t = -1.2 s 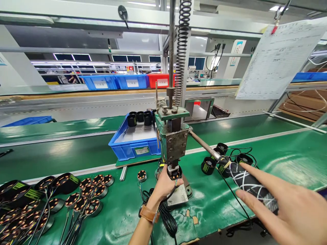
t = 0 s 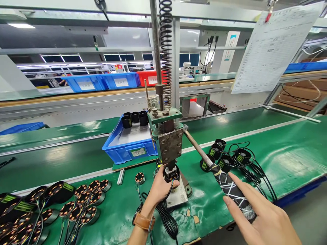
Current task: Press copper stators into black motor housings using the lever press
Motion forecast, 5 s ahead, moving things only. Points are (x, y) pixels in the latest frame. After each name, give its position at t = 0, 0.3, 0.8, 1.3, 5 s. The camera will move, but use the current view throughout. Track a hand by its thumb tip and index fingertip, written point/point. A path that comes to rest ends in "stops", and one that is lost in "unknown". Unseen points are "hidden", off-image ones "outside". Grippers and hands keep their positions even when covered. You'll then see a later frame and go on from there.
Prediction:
press lever with black wrapped handle: (231, 189) (226, 187) (223, 186) (225, 188) hidden
black motor housing with stator and cable: (61, 192) (61, 192) (61, 192) (61, 192) (39, 202)
right hand: (230, 197)/(229, 174) (226, 198)/(227, 176) (227, 197)/(228, 176) (227, 197)/(228, 176) (46, 199)/(54, 189)

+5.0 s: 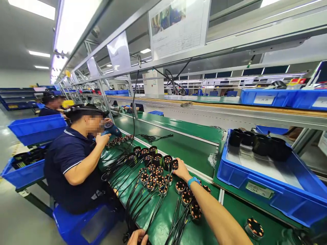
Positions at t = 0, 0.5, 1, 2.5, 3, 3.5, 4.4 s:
black motor housing with stator and cable: (174, 165) (196, 180) outside outside outside outside outside
right hand: (171, 163)/(174, 159) (197, 191)/(207, 172) outside unknown

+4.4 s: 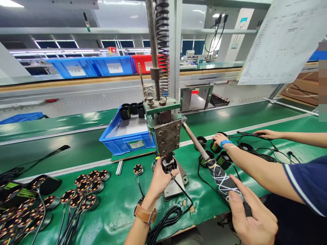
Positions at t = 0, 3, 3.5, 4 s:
press lever with black wrapped handle: (224, 181) hidden hidden (187, 34)
black motor housing with stator and cable: (44, 185) (29, 192) hidden outside
left hand: (178, 169)/(169, 158) (38, 189)/(18, 187) unknown

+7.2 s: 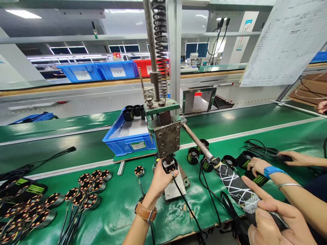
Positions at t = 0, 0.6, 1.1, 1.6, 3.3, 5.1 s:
press lever with black wrapped handle: hidden hidden (233, 187) (229, 186) hidden (189, 43)
black motor housing with stator and cable: (170, 166) (170, 168) (170, 167) (170, 167) (171, 169) (240, 154)
left hand: (179, 169)/(170, 158) (187, 198)/(187, 198) (187, 198)/(194, 214) (186, 199)/(194, 214) (174, 173)/(166, 161) (252, 163)/(240, 149)

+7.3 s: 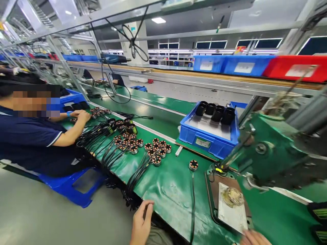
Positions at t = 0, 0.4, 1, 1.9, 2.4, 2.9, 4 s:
black motor housing with stator and cable: hidden hidden hidden (130, 129) (140, 121) (239, 223) (239, 187)
left hand: (154, 202)/(156, 203) outside/(166, 227) (100, 188)/(103, 185) (95, 152)/(98, 152) unknown
right hand: (228, 215)/(231, 206) (191, 165)/(196, 158) (158, 143)/(162, 137) (128, 129)/(132, 129) (137, 124)/(142, 124) (225, 216)/(233, 218) (316, 197)/(301, 185)

